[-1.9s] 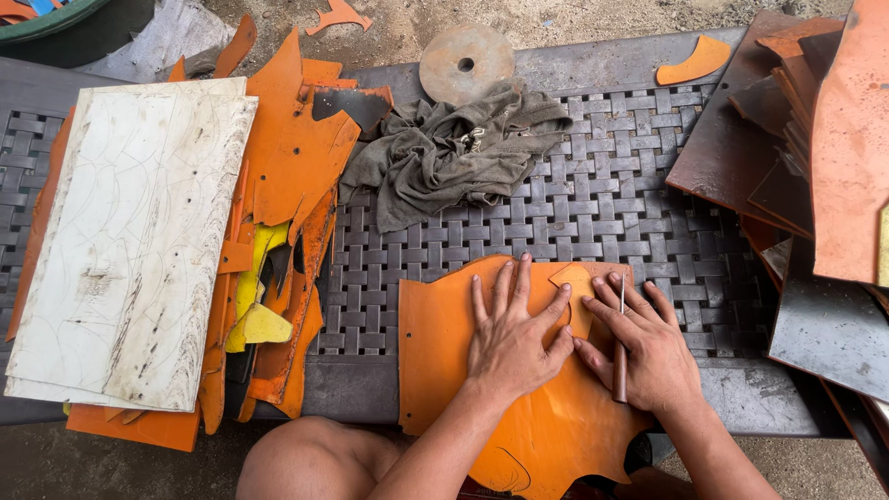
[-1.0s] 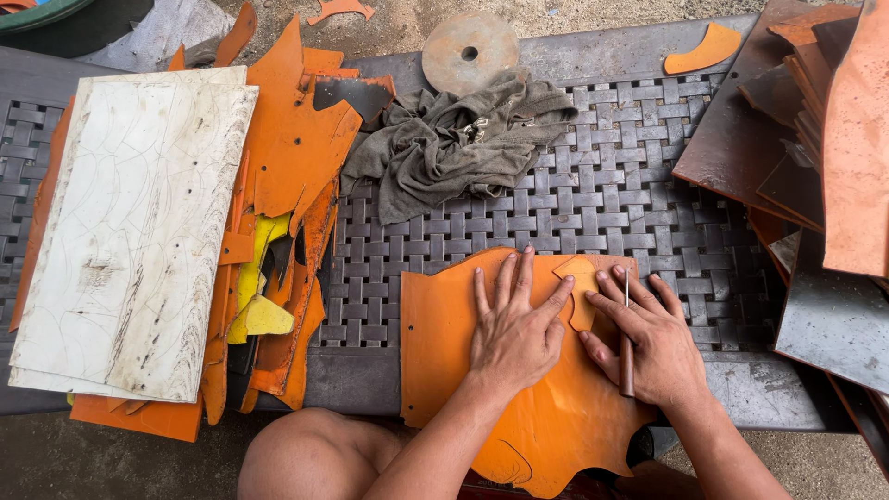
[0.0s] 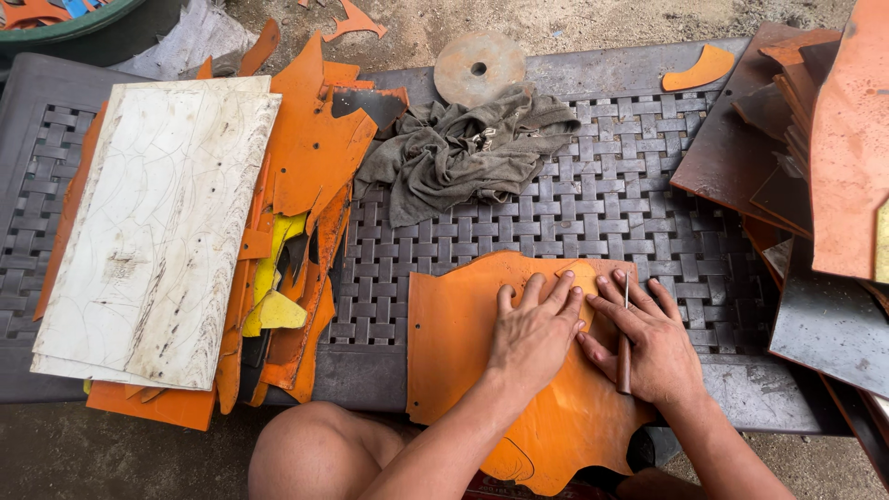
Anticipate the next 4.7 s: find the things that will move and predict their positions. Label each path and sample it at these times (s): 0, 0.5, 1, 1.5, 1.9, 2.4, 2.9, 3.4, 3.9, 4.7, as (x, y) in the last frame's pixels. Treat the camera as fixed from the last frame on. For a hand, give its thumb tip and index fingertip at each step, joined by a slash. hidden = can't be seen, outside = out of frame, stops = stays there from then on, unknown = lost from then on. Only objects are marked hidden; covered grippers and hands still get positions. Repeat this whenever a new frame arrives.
small curved orange template: (585, 289) (580, 285) (580, 286) (582, 287) (579, 291) (575, 296) (571, 300) (571, 312) (572, 315) (573, 295)
wooden-handled awl: (625, 340) (656, 233) (639, 249) (639, 375) (582, 407) (609, 403) (608, 237) (577, 254) (534, 270) (587, 219)
left hand: (574, 323)/(576, 292) (563, 313)/(567, 287) (555, 319)/(565, 284) (567, 312)/(563, 306) (594, 289)/(598, 284) (593, 303)/(593, 292) (603, 325)/(593, 315) (603, 331)/(597, 326) (600, 328)/(597, 330) (586, 328)/(586, 297)
right hand: (582, 338)/(594, 296) (617, 218)/(605, 244) (604, 232)/(597, 257) (603, 341)/(586, 359) (565, 380)/(567, 358) (592, 374)/(587, 362) (568, 239)/(575, 268) (545, 269)/(567, 294) (514, 274)/(547, 273) (561, 217)/(559, 233)

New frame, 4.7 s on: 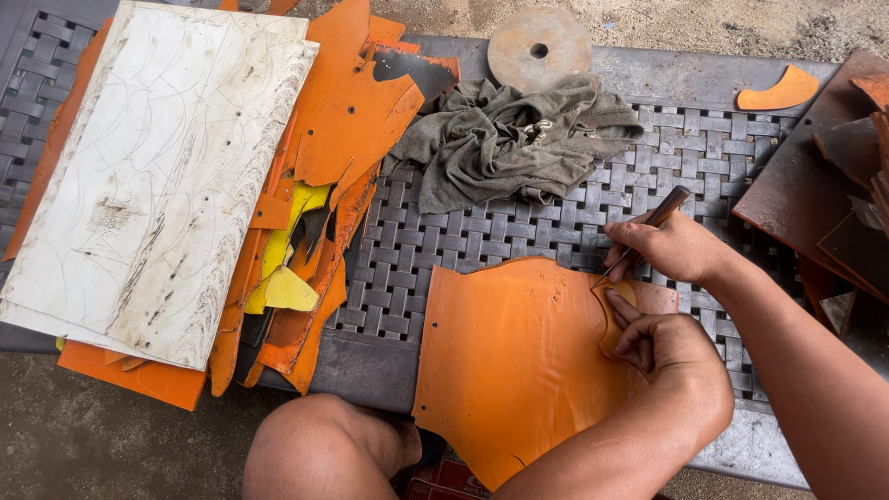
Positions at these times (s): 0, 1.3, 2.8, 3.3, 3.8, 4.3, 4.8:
small curved orange template: (614, 314) (561, 377) (668, 324) stops
wooden-handled awl: (645, 236) (811, 440) (697, 368) stops
left hand: (626, 352)/(626, 318) (548, 393)/(537, 362) (657, 342)/(660, 308) (659, 342)/(658, 310) unknown
right hand: (618, 229)/(608, 245) (755, 425)/(765, 428) (665, 371)/(677, 329) (661, 369)/(674, 329) (662, 366)/(674, 328) (664, 369)/(675, 330) (671, 368)/(679, 330)

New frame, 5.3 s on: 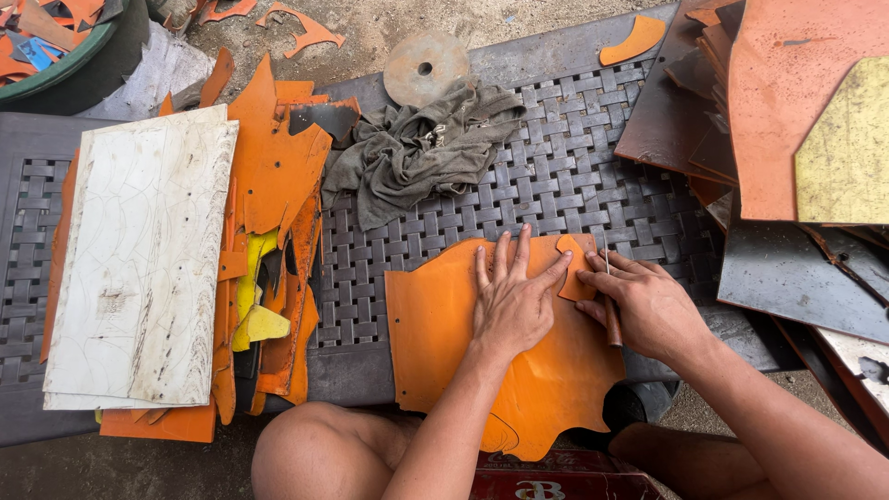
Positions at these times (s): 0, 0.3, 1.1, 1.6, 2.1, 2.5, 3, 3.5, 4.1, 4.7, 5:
small curved orange template: (574, 268) (574, 269) (573, 268) (573, 268) (572, 269) (578, 263) (585, 267) (587, 268) (585, 267) (587, 270) (588, 282)
wooden-handled awl: (610, 297) (611, 299) (610, 300) (609, 300) (607, 298) (612, 294) (638, 227) (637, 239) (638, 236) (620, 337) (667, 339)
left hand: (543, 289)/(570, 259) (542, 290)/(569, 259) (545, 288)/(569, 260) (554, 283)/(568, 259) (551, 283)/(569, 256) (569, 275)/(567, 267) (560, 284)/(560, 265) (565, 284)/(561, 269) (564, 282)/(558, 261) (560, 285)/(559, 271) (564, 277)/(566, 271)
right hand: (583, 306)/(585, 272) (585, 306)/(584, 272) (585, 306)/(583, 272) (584, 306)/(583, 272) (582, 304)/(583, 272) (590, 302)/(587, 271) (607, 209)/(590, 226) (606, 217)/(590, 237) (603, 215)/(588, 236) (602, 302)/(598, 315) (632, 304)/(612, 314)

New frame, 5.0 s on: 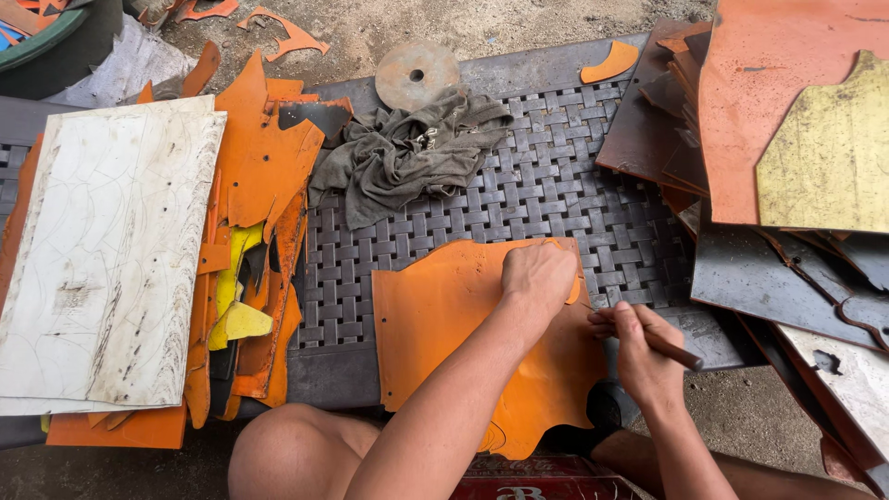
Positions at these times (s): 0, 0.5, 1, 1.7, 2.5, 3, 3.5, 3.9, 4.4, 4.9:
large orange plastic sheet: (486, 336) (486, 336) (486, 336) (486, 336) (486, 336) (486, 336) (486, 336) (491, 327) (549, 272) (556, 270)
small curved orange template: (574, 285) (579, 299) (556, 277) (552, 288) (557, 278) (553, 279) (487, 341) (461, 342) (514, 291) (491, 327)
wooden-handled awl: (650, 337) (601, 353) (656, 228) (548, 238) (549, 201) (562, 193) (668, 274) (631, 396) (617, 355) (608, 347)
left hand: (552, 279)/(553, 273) (572, 270)/(573, 275) (592, 293)/(586, 285) (592, 306)/(587, 302) (585, 302)/(581, 300) (573, 303)/(569, 289) (508, 381)/(502, 388) (507, 425)/(458, 348) (554, 345)/(512, 292) (459, 332)/(478, 322)
right hand: (618, 303)/(598, 314) (577, 318)/(574, 322) (605, 205)/(592, 228) (518, 257)/(532, 274) (518, 211)/(537, 232) (533, 198)/(553, 223) (626, 273)/(621, 259) (595, 397)/(594, 367) (595, 367)/(598, 333) (581, 358)/(595, 333)

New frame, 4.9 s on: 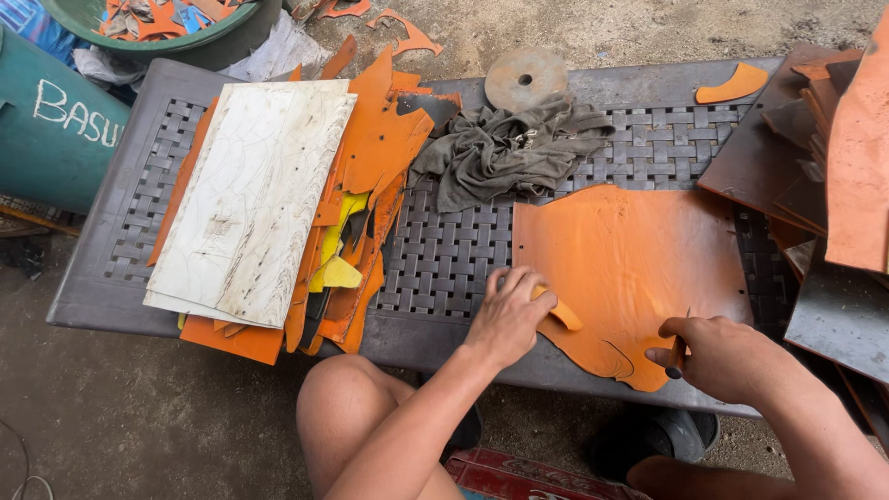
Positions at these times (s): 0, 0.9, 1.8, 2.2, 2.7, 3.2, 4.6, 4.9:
small curved orange template: (560, 308) (546, 291) (546, 282) (549, 282) (550, 281) (551, 281) stops
wooden-handled awl: (679, 347) (579, 304) (575, 297) (575, 300) (573, 299) (573, 297) (634, 250) (619, 229)
left hand: (527, 307)/(547, 302) (542, 318)/(532, 272) (541, 308)/(539, 277) (544, 308)/(543, 277) (541, 307)/(545, 274) (541, 308)/(546, 274) (544, 303)/(548, 268) (534, 294)/(550, 267)
right hand: (649, 351)/(667, 332) (555, 322)/(562, 281) (555, 323)/(557, 275) (554, 323)/(558, 274) (551, 320)/(560, 275) (550, 321)/(561, 277) (598, 239)/(587, 253) (595, 217)/(585, 242)

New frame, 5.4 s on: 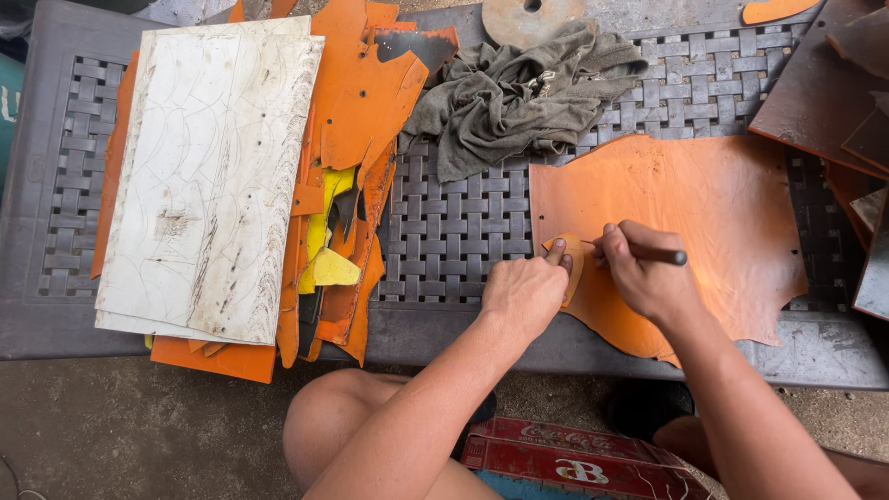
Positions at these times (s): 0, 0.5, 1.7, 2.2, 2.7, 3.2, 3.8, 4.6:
small curved orange template: (572, 265) (574, 267) hidden (568, 281) (574, 297) (570, 283) (571, 279) (562, 282)
wooden-handled awl: (639, 251) (639, 364) (603, 360) (586, 215) (568, 232) (548, 228) (594, 187) (787, 352)
left hand: (555, 278)/(559, 239) (554, 275)/(554, 269) (580, 274)/(577, 273) (584, 289)/(580, 293) (588, 282)/(583, 278) (587, 290)/(581, 278) (584, 299)/(569, 292) (539, 322)/(545, 287)
right hand: (609, 229)/(605, 253) (604, 321)/(586, 332) (585, 329)/(587, 339) (551, 221)/(555, 245) (541, 246)/(544, 261) (517, 233)/(539, 233) (566, 192)/(568, 214) (731, 326)/(731, 318)

